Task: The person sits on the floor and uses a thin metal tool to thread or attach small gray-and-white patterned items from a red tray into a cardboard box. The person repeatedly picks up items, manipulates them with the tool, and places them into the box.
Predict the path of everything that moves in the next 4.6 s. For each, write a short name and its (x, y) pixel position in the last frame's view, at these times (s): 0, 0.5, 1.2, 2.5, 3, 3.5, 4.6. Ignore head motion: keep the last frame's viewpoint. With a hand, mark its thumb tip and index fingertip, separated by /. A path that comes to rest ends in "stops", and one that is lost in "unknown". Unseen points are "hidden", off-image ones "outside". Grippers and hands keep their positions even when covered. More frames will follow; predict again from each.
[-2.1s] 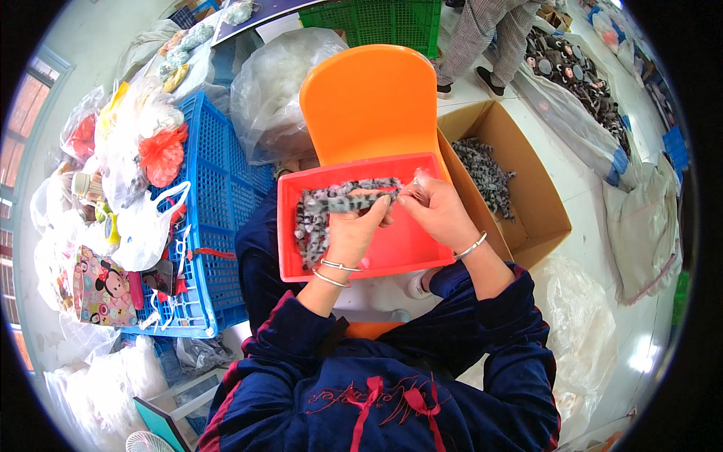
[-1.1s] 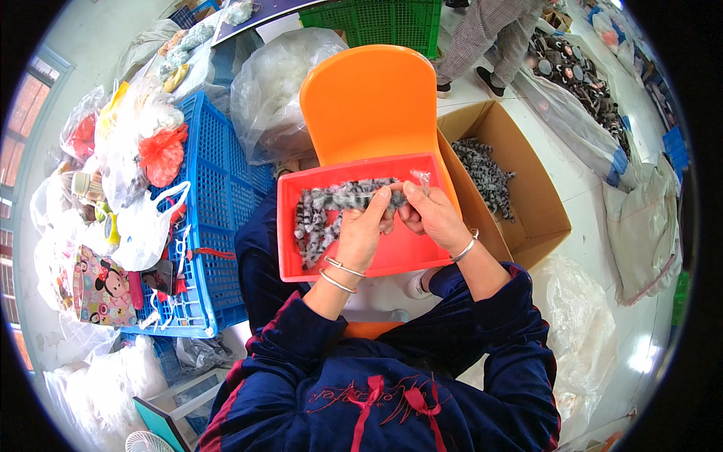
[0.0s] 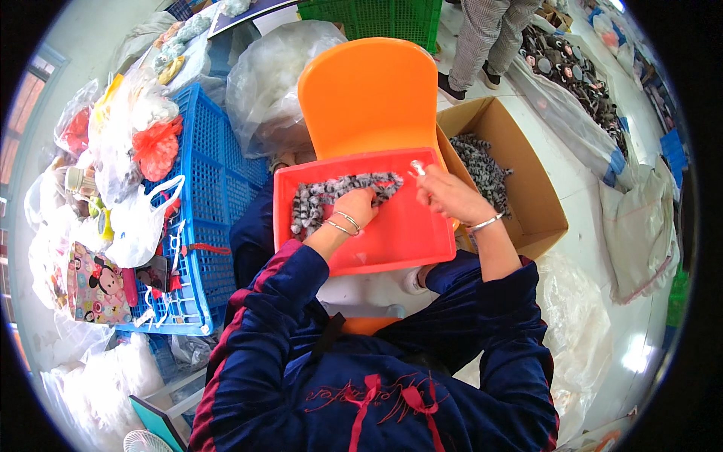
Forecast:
thin metal forceps: (420, 171) (391, 190) (398, 190) (401, 199) (393, 187) (394, 199) (450, 144)
gray striped plush tail: hidden (351, 174) (338, 184) (368, 238) (362, 228) (365, 225) (345, 220)
left hand: (376, 207)/(371, 201) (366, 195)/(373, 193) (366, 190)/(370, 198) (372, 216)/(385, 224) (371, 203)/(378, 209) (368, 202)/(373, 200) (352, 195)/(358, 197)
right hand: (419, 178)/(420, 188) (392, 204)/(401, 213) (397, 202)/(398, 203) (392, 216)/(385, 209) (402, 199)/(406, 200) (397, 208)/(404, 209) (445, 154)/(437, 160)

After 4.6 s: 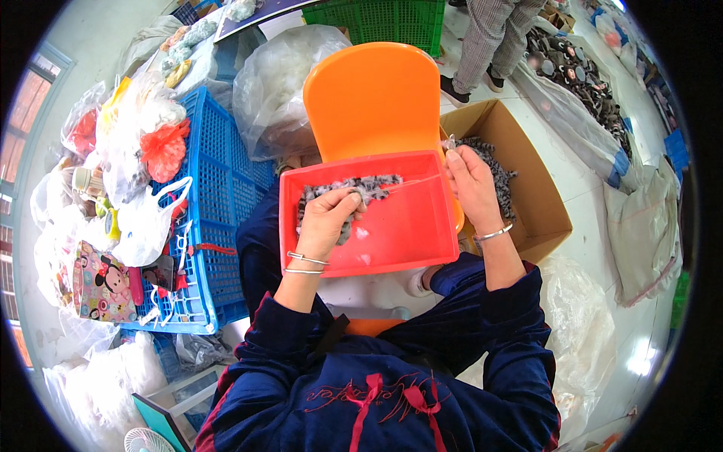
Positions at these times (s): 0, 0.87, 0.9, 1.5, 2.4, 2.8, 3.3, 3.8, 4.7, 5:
thin metal forceps: (452, 146) (399, 192) (400, 189) (398, 197) (409, 179) (408, 183) (403, 181) (417, 180) (405, 183) (387, 204)
gray striped plush tail: (349, 221) (380, 214) (380, 213) (381, 218) (382, 198) (384, 204) (385, 209) (383, 234) hidden hidden
left hand: (355, 197)/(362, 199) (382, 215)/(386, 215) (382, 214)/(386, 214) (385, 219)/(388, 219) (382, 209)/(381, 176) (383, 212)/(378, 176) (385, 212)/(378, 176) (399, 206)/(396, 173) (347, 209)/(340, 209) (360, 204)/(364, 205)
right hand: (447, 156)/(439, 163) (399, 198)/(398, 205) (401, 196)/(399, 202) (396, 209)/(401, 213) (400, 189)/(396, 204) (395, 199)/(392, 207) (390, 202)/(392, 209) (404, 202)/(408, 207) (415, 191)/(417, 195) (397, 213)/(397, 215)

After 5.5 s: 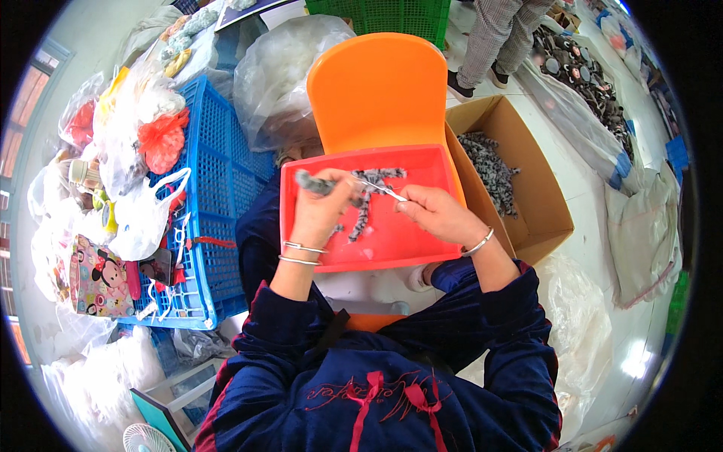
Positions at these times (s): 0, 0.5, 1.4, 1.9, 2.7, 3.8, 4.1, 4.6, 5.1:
thin metal forceps: (386, 191) (390, 192) (391, 183) (394, 185) (401, 200) (398, 203) (413, 204) (423, 195) (410, 195)
gray striped plush tail: (325, 186) (333, 189) (351, 191) (363, 198) (329, 197) (330, 193) (340, 195) (350, 194) (356, 195)
left hand: (351, 181)/(353, 184) (363, 185)/(363, 191) (358, 187)/(369, 179) (354, 183)/(369, 184) (364, 196)/(369, 196) (369, 197)/(370, 200) (380, 198)/(381, 202) (371, 190)/(375, 198) (386, 197)/(389, 201)
right hand: (400, 207)/(404, 214) (395, 204)/(401, 213) (386, 207)/(382, 208) (389, 207)/(385, 206) (409, 205)/(413, 209) (411, 208)/(413, 208) (400, 210)/(405, 214) (410, 202)/(412, 208) (399, 203)/(403, 209)

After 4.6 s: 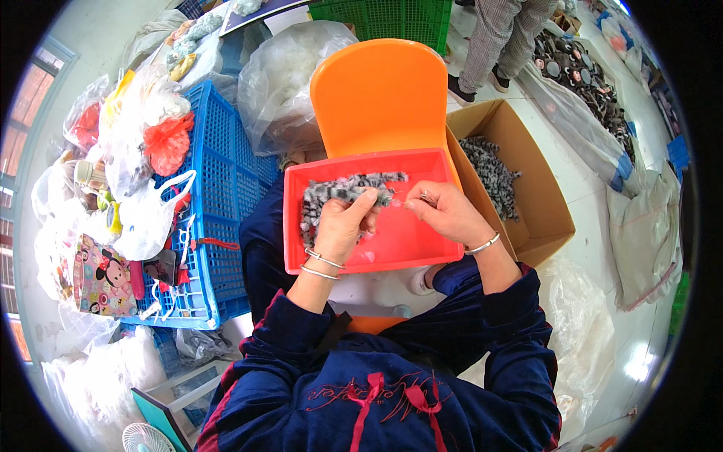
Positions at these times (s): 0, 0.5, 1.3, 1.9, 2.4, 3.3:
thin metal forceps: (423, 198) (410, 198) (436, 182) (439, 175) (439, 173) (529, 157)
gray striped plush tail: (351, 197) (357, 198) (362, 197) (361, 197) (366, 193) (512, 140)
left hand: (372, 193)/(376, 201) (387, 200)/(389, 204) (384, 190)/(394, 188) (392, 188)/(404, 181) (394, 188)/(406, 182) (345, 163)/(351, 158)
right hand: (410, 205)/(412, 211) (399, 205)/(403, 212) (406, 188)/(405, 202) (410, 185)/(412, 200) (405, 191)/(410, 201) (515, 158)/(520, 167)

